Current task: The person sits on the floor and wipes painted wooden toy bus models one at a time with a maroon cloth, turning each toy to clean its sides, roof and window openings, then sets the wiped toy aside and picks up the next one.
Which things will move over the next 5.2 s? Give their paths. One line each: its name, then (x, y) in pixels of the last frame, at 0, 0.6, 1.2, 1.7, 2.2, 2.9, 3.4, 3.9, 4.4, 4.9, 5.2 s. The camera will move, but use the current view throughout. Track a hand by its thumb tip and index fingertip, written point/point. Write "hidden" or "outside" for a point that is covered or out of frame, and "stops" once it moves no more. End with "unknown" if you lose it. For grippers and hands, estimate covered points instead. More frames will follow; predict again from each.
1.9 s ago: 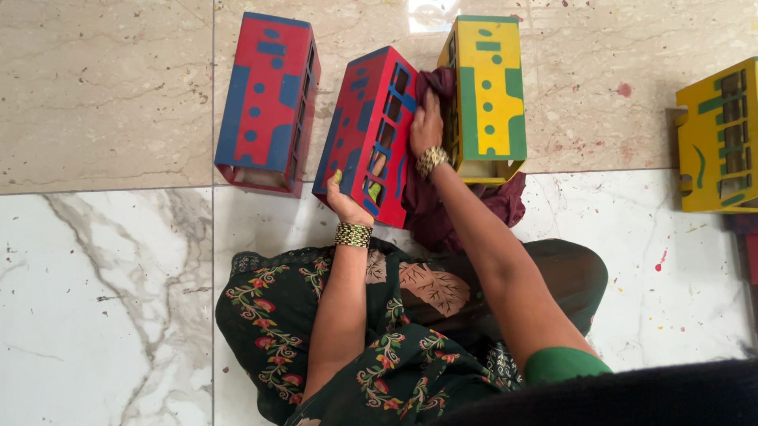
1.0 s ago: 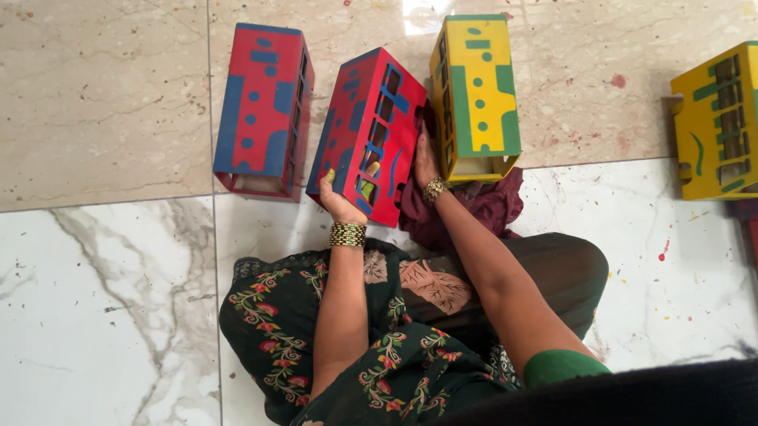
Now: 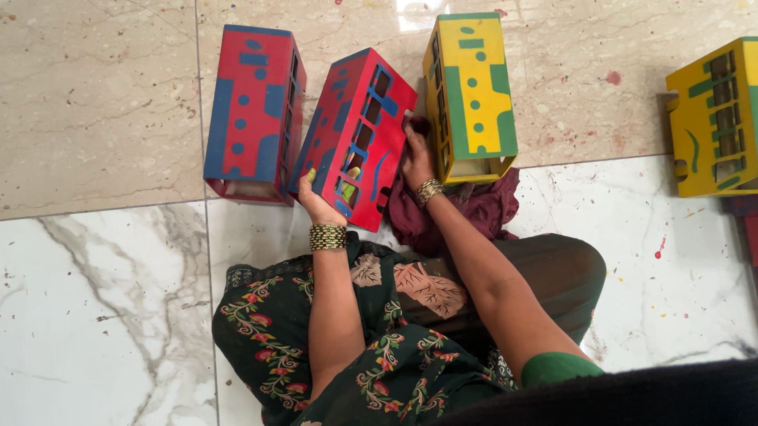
red and blue toy bus: (354, 136) (353, 135) (356, 132) (357, 131) (360, 123) (365, 126) (363, 124) (359, 127) (361, 123) stops
maroon cloth: (456, 208) (455, 213) (454, 204) (440, 206) (453, 212) (454, 208) (454, 205) (419, 190) (456, 206) stops
left hand: (309, 168)/(329, 155) (307, 166)/(328, 151) (308, 167)/(324, 151) (322, 163)/(341, 145) (317, 164)/(352, 155) (333, 167)/(367, 151) (316, 171)/(340, 149) (310, 165)/(324, 150) (313, 160)/(322, 148) (320, 147)/(325, 165) (324, 140)/(331, 172)
right hand: (405, 141)/(403, 109) (403, 182)/(405, 171) (364, 196)/(375, 157) (380, 115)/(379, 85) (360, 213)/(343, 197) (382, 204)/(365, 188) (368, 203)/(359, 178) (384, 69)/(388, 30) (375, 148)/(374, 122) (371, 176)/(362, 158) (374, 142)/(365, 125)

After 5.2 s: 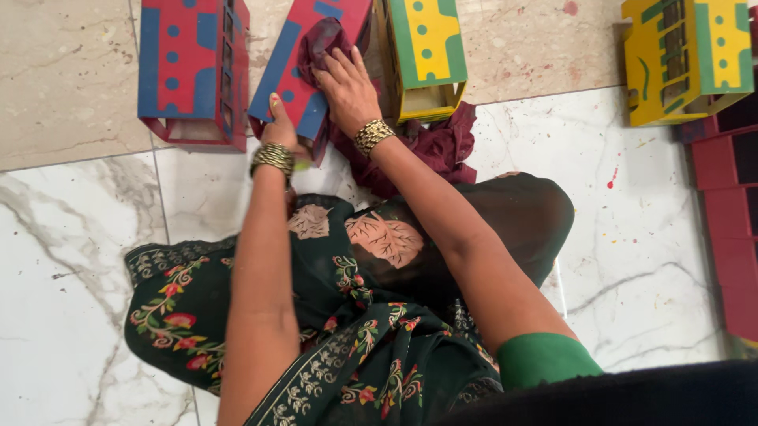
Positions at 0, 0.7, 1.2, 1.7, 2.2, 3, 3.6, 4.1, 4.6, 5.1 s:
red and blue toy bus: (311, 65) (314, 57) (306, 59) (318, 80) (333, 104) (319, 113) (322, 116) (323, 114) (328, 110) (321, 112)
maroon cloth: (412, 142) (414, 137) (437, 134) (424, 142) (456, 145) (446, 152) (432, 141) (444, 147) stops
left hand: (275, 87)/(289, 125) (330, 128)/(283, 69) (324, 122)/(266, 65) (305, 147)/(273, 74) (269, 111)/(309, 66) (297, 71)/(289, 50) (302, 72)/(294, 44) (289, 62)/(297, 49) (303, 66)/(295, 49) (297, 70)/(292, 58)
right hand: (325, 84)/(313, 66) (325, 85)/(315, 62) (326, 67)/(313, 44) (355, 42)/outside (398, 122)/(408, 86) (355, 157)/(358, 121) (346, 48)/(336, 16) (321, 144)/(308, 115) (351, 131)/(359, 91) (344, 90)/(361, 52)

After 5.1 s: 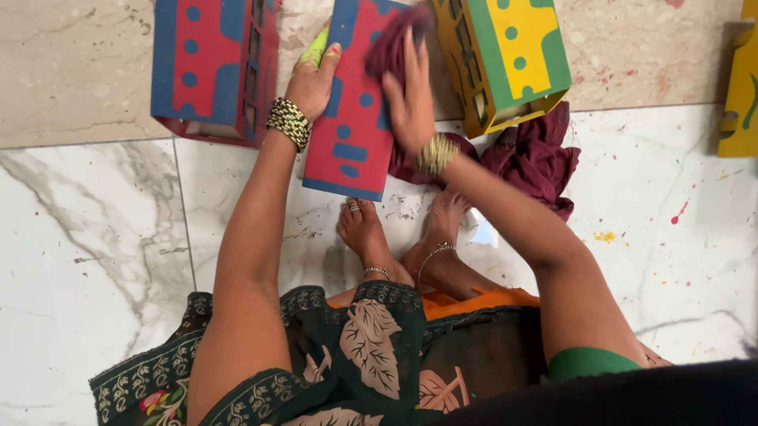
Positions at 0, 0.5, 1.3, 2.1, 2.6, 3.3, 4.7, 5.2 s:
red and blue toy bus: (358, 97) (363, 100) (358, 112) (358, 113) (364, 115) (366, 114) (363, 106) (365, 107)
left hand: (335, 48)/(330, 30) (385, 84)/(341, 21) (371, 123)/(339, 39) (363, 101)/(338, 38) (380, 101)/(351, 36) (370, 91)/(343, 34) stops
right hand: (387, 78)/(412, 33) (400, 126)/(405, 100) (409, 86)/(425, 77) (399, 95)/(410, 82) (365, 187)/(368, 171) (374, 155)/(385, 123) (375, 180)/(358, 165) (405, 131)/(396, 104)

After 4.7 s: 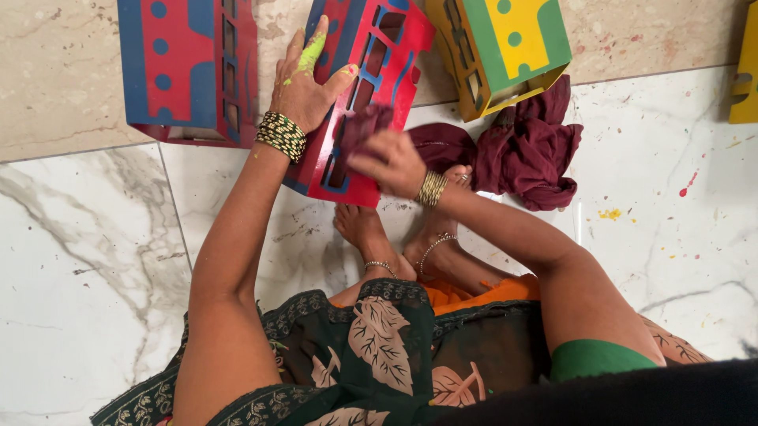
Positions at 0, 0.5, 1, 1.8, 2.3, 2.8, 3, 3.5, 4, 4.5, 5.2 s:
red and blue toy bus: (352, 95) (353, 96) (352, 96) (358, 96) (358, 95) (358, 94) (361, 93) (358, 98) (364, 98) (365, 98) (348, 74)
maroon cloth: (491, 149) (497, 145) (499, 140) (506, 141) (499, 146) (495, 149) (493, 148) (499, 140) (490, 148) (494, 144) (487, 149)
left hand: (355, 74)/(321, 13) (358, 75)/(323, 15) (357, 76)/(322, 17) (366, 79)/(329, 17) (359, 77)/(325, 16) (361, 74)/(326, 12) (361, 74)/(328, 12) (366, 74)/(334, 12) (355, 61)/(335, 19) (371, 79)/(330, 19) (347, 51)/(303, 8)
right hand: (370, 171)/(351, 158) (397, 119)/(386, 92) (424, 53)/(418, 20) (429, 69)/(423, 27) (385, 139)/(375, 113) (385, 186)/(368, 160) (371, 183)/(353, 165) (403, 63)/(411, 23) (361, 178)/(340, 165) (402, 109)/(397, 69) (360, 178)/(334, 167)

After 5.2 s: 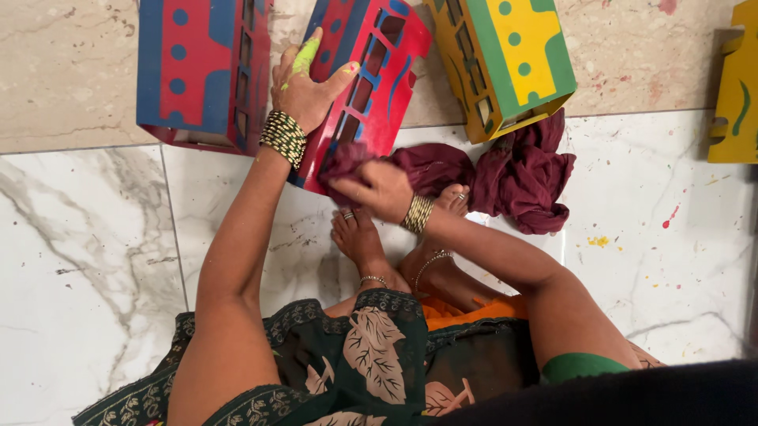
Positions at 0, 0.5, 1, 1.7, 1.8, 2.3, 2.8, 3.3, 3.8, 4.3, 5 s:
red and blue toy bus: (354, 92) (354, 96) (339, 96) (336, 98) (335, 100) (341, 97) (339, 99) (344, 98) (348, 96) (356, 95) (350, 90)
maroon cloth: (483, 173) (495, 168) (491, 164) (491, 176) (489, 178) (490, 175) (494, 174) (493, 158) (485, 174) (493, 169) (502, 161)
left hand: (355, 71)/(315, 29) (358, 72)/(319, 30) (323, 67)/(295, 33) (316, 63)/(291, 34) (317, 65)/(293, 35) (327, 67)/(297, 34) (324, 66)/(296, 33) (331, 65)/(299, 31) (337, 65)/(304, 29) (351, 66)/(313, 28) (344, 66)/(309, 30)
right hand: (358, 193)/(334, 180) (407, 137)/(408, 98) (416, 94)/(405, 58) (384, 154)/(392, 122) (380, 179)/(381, 146) (384, 187)/(375, 158) (386, 183)/(375, 159) (406, 117)/(402, 82) (348, 221)/(336, 213) (406, 139)/(396, 114) (418, 58)/(413, 2)

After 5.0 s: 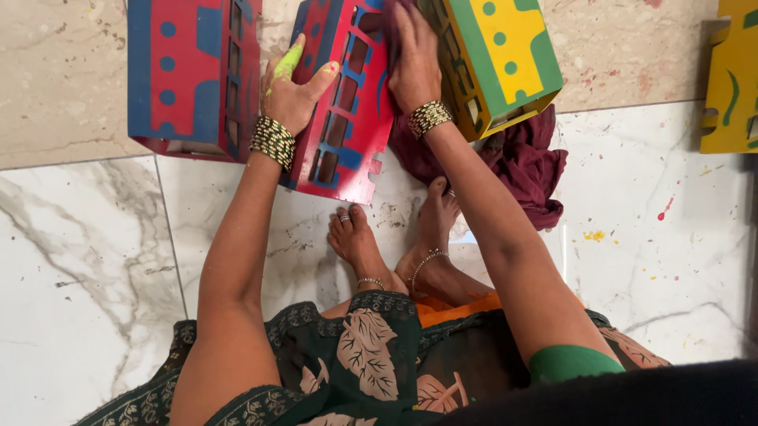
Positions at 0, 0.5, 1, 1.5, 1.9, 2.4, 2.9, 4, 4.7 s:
red and blue toy bus: (341, 95) (341, 99) (338, 96) (343, 97) (345, 98) (347, 96) (347, 95) (356, 103) (346, 109)
left hand: (334, 71)/(298, 36) (329, 71)/(295, 39) (328, 69)/(293, 38) (337, 70)/(300, 37) (319, 65)/(300, 34) (318, 60)/(297, 40) (319, 64)/(285, 44) (346, 75)/(300, 57) (326, 66)/(319, 63)
right hand: (408, 60)/(401, 5) (413, 95)/(396, 58) (425, 111)/(412, 78) (424, 89)/(410, 54) (341, 94)/(328, 60) (352, 189)/(328, 161) (361, 161)/(348, 124) (389, 94)/(383, 58) (408, 97)/(407, 59)

